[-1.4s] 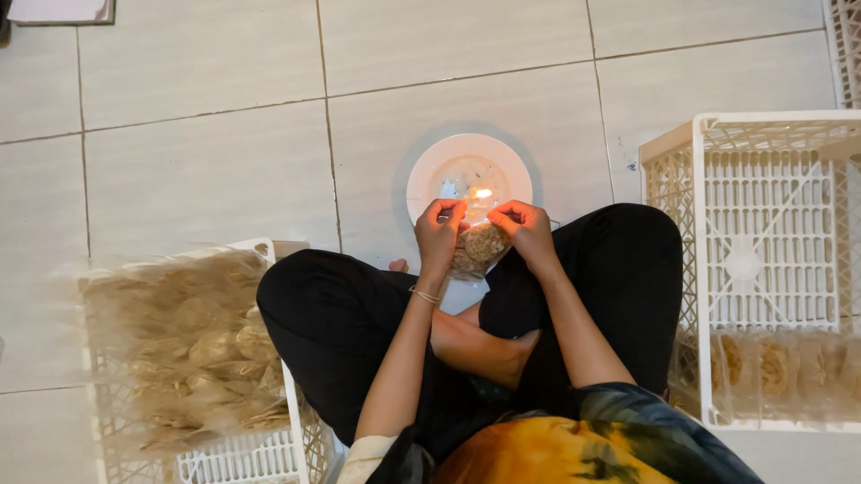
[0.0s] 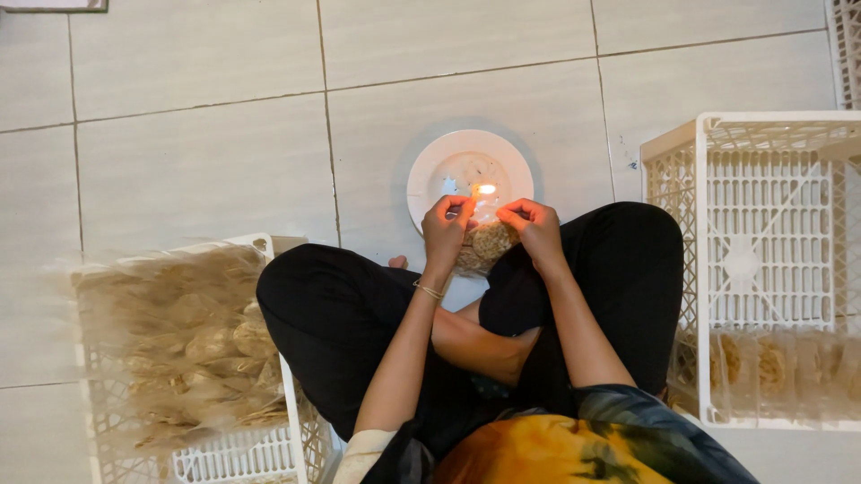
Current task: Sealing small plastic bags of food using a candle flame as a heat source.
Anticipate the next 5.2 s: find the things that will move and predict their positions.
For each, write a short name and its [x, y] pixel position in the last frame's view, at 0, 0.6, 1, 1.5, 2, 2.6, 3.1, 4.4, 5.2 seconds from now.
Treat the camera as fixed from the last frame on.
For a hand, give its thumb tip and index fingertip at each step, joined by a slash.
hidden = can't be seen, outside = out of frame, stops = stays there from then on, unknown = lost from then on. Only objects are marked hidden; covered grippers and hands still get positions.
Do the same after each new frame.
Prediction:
clear plastic bag of round crackers: [487, 241] [488, 241] [488, 241] [484, 243] [481, 255] [481, 259] [482, 260] [481, 276] [493, 290]
left hand: [473, 201]/[471, 205] [474, 203]/[473, 206] [476, 204]/[474, 208] [472, 201]/[470, 206] [482, 213]/[480, 214] [487, 218]/[482, 218] [490, 221]/[485, 221] [491, 231]/[486, 230] [494, 244]/[489, 241]
right hand: [500, 212]/[501, 214] [501, 212]/[501, 214] [501, 216]/[502, 216] [499, 214]/[499, 216] [489, 216]/[493, 215] [491, 220]/[507, 183] [491, 222]/[493, 201] [492, 233]/[494, 212] [502, 281]/[504, 264]

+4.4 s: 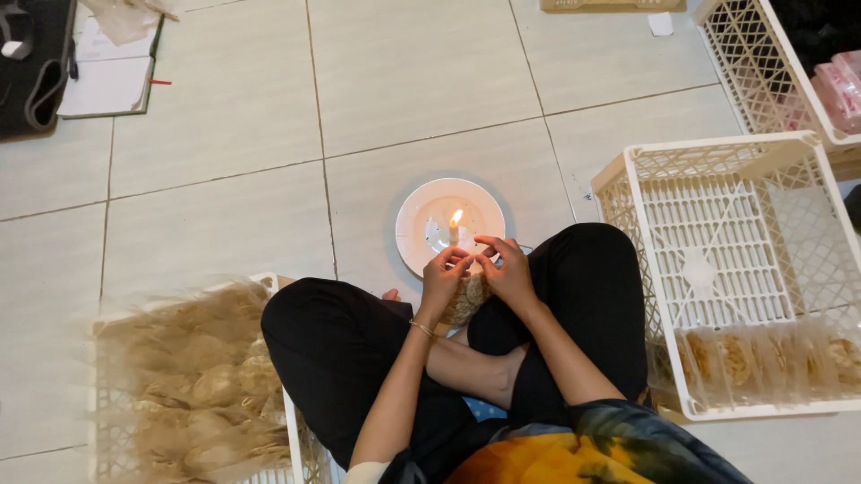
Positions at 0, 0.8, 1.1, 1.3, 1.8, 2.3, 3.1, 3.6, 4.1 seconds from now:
clear plastic bag of round crackers: [468, 293] [476, 297] [479, 298] [497, 286] [754, 248] [727, 275] [709, 289] [695, 300] [695, 300]
left hand: [474, 257]/[470, 258] [475, 261]/[471, 261] [477, 265]/[475, 263] [449, 258]/[460, 257] [441, 249]/[448, 251] [441, 249]/[449, 251] [446, 252]/[454, 254] [438, 251]/[446, 252] [319, 333]/[335, 324]
right hand: [475, 258]/[474, 240] [485, 294]/[486, 279] [486, 300]/[489, 285] [507, 284]/[515, 278] [755, 249]/[777, 252] [723, 277]/[744, 285] [701, 287]/[711, 285] [700, 277]/[726, 255] [634, 264]/[643, 241]

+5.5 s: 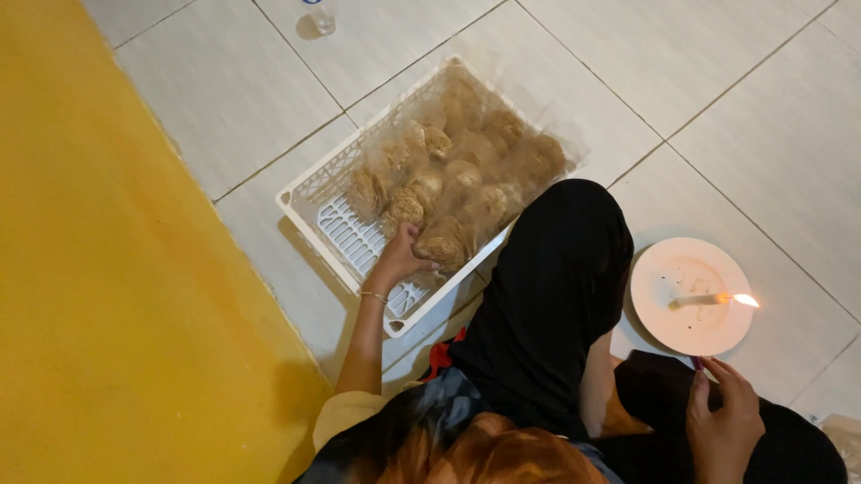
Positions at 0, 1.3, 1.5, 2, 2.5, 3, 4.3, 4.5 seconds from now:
clear plastic bag of round crackers: [443, 243] [662, 381] [675, 402] [685, 465] [659, 461] outside [678, 359] [670, 346]
left hand: [437, 269]/[417, 234] [643, 409]/[657, 366] [643, 413]/[659, 380] [640, 459]/[650, 431] [649, 473]/[657, 444] outside/[677, 454] [673, 347]/[681, 333] [671, 332]/[675, 324]
right hand: [702, 378]/[708, 365] [735, 416]/[734, 414] [820, 477]/[824, 468] outside outside outside [702, 358]/[706, 353] [702, 352]/[710, 343]

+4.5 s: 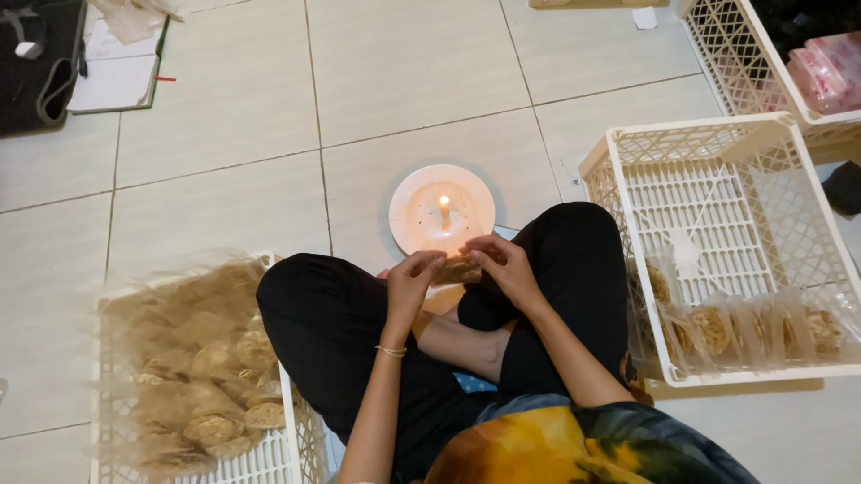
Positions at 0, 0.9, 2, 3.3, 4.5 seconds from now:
left hand: [446, 261]/[444, 253] [438, 259]/[434, 255] [419, 254]/[423, 252] [427, 258]/[428, 251] [454, 257]/[446, 260]
right hand: [467, 254]/[465, 243] [464, 247]/[465, 241] [474, 246]/[478, 229] [466, 255]/[468, 237] [457, 257]/[458, 251]

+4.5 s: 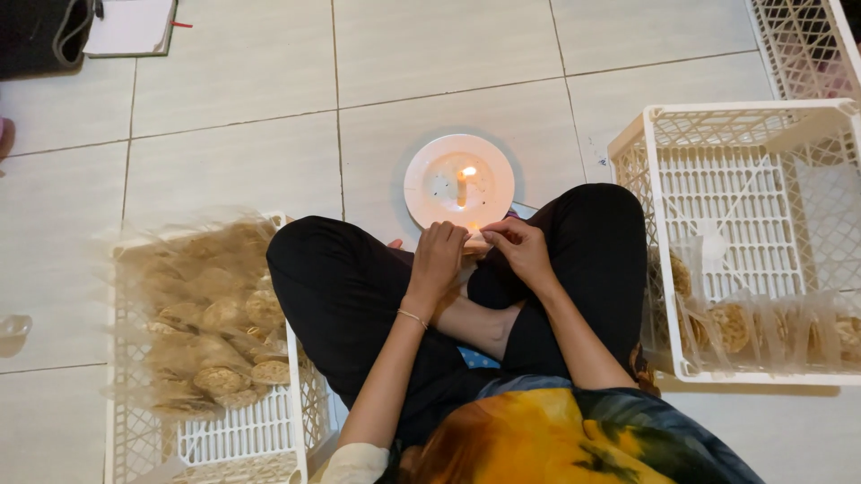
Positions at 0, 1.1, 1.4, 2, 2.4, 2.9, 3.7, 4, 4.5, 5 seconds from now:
left hand: [474, 234]/[466, 236] [468, 232]/[464, 238] [469, 232]/[463, 233] [476, 229]/[470, 235] [468, 227]/[466, 237] [464, 227]/[465, 236] [468, 230]/[469, 237] [467, 227]/[468, 233] [463, 226]/[463, 232] [459, 223]/[460, 233]
right hand: [478, 235]/[479, 228] [482, 231]/[483, 227] [483, 228]/[482, 227] [483, 226]/[482, 227] [509, 209]/[491, 213] [514, 211]/[496, 209] [472, 229]/[472, 222] [472, 224]/[470, 225] [502, 207]/[482, 206] [515, 203]/[493, 202]

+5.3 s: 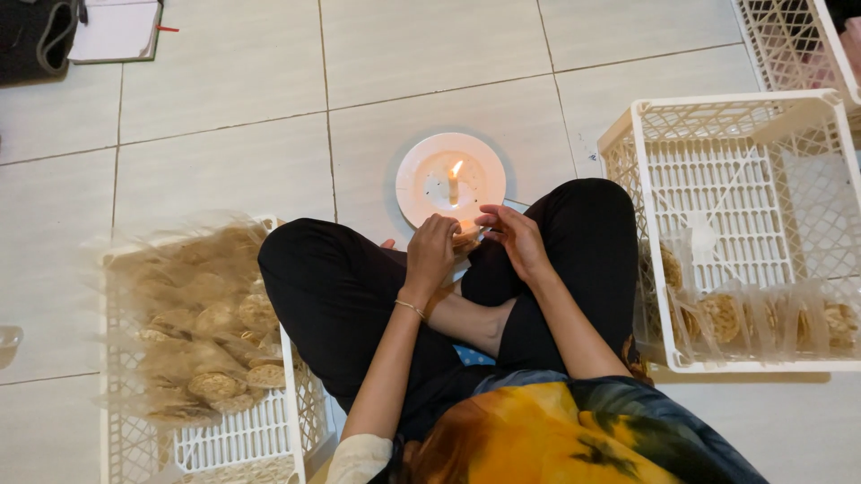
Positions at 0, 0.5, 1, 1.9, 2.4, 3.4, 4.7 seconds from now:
left hand: [455, 223]/[458, 234] [456, 224]/[458, 233] [457, 226]/[461, 234] [466, 228]/[465, 233] [464, 235]/[461, 239] [449, 238]/[448, 242] [426, 222]/[430, 221]
right hand: [501, 208]/[483, 205] [494, 213]/[480, 210] [481, 216]/[475, 210] [473, 225]/[475, 221] [478, 227]/[478, 226] [482, 227]/[481, 228] [487, 223]/[487, 222]

